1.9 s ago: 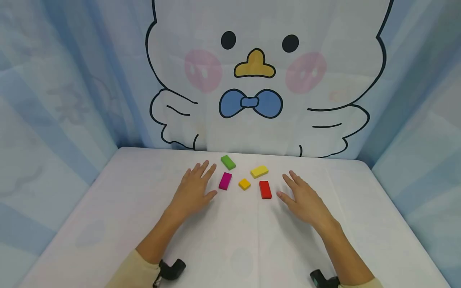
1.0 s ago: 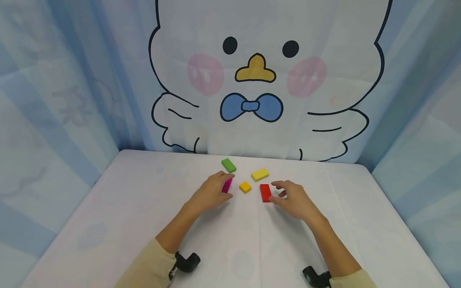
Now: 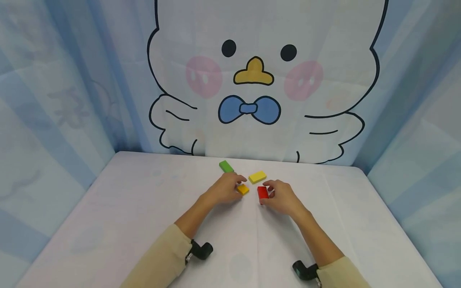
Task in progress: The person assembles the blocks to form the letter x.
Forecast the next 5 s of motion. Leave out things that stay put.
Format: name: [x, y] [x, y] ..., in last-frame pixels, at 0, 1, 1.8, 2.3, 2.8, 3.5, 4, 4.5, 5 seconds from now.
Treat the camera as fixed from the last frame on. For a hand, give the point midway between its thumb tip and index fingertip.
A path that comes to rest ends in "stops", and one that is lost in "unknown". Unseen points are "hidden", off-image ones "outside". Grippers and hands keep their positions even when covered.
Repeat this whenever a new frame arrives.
small yellow square block: [243, 190] [244, 190] [244, 199] [246, 207] stops
red rectangular block: [263, 194] [263, 194] [263, 194] [265, 195] [266, 197] [268, 202] [268, 211] [267, 216] [262, 221]
left hand: [245, 188] [248, 190] [248, 200] [250, 208] [249, 211] [243, 213] [242, 220] [241, 224] [241, 225]
right hand: [263, 192] [262, 193] [262, 194] [264, 195] [265, 198] [268, 202] [269, 209] [268, 216] [262, 223]

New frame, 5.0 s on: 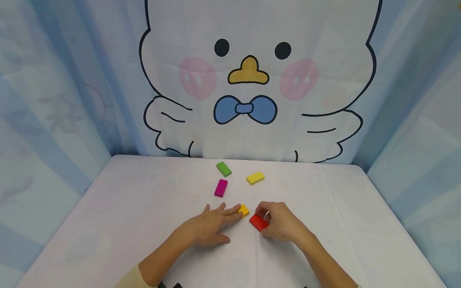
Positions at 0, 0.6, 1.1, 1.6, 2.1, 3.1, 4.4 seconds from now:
right hand: [259, 224] [262, 225] [261, 225] [257, 226] [254, 225] [252, 225] [249, 221]

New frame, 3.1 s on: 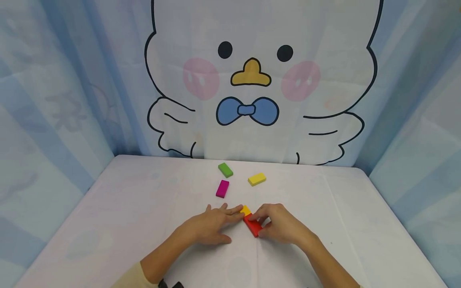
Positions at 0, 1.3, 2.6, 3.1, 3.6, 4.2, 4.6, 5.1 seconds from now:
magenta rectangular block: [223, 189] [223, 189] [223, 189] [223, 188] [223, 187] [224, 189] [224, 195] [225, 204]

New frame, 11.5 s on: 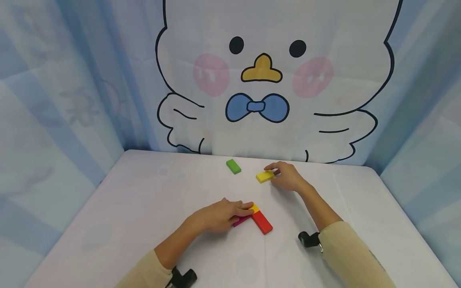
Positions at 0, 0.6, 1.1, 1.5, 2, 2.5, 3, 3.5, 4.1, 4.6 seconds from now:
yellow rectangular block: [265, 176] [265, 176] [265, 177] [267, 184] [267, 193] [264, 200] stops
right hand: [270, 175] [267, 175] [268, 176] [269, 182] [270, 191] [267, 197] [266, 199] stops

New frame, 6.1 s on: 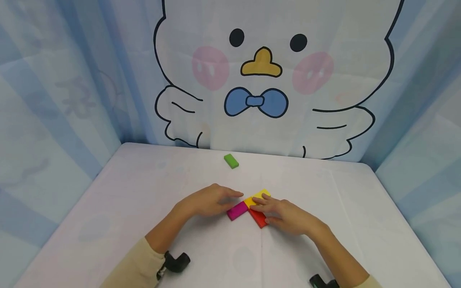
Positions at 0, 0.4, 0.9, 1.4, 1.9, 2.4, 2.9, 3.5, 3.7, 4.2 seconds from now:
green rectangular block: [231, 161] [231, 161] [231, 161] [231, 161] [231, 161] [232, 161] [232, 163] [236, 173] [237, 177] [239, 184]
left hand: [239, 201] [233, 190] [228, 173] [229, 160] [230, 160] [233, 162] [234, 164] [238, 174] [240, 178] [241, 185]

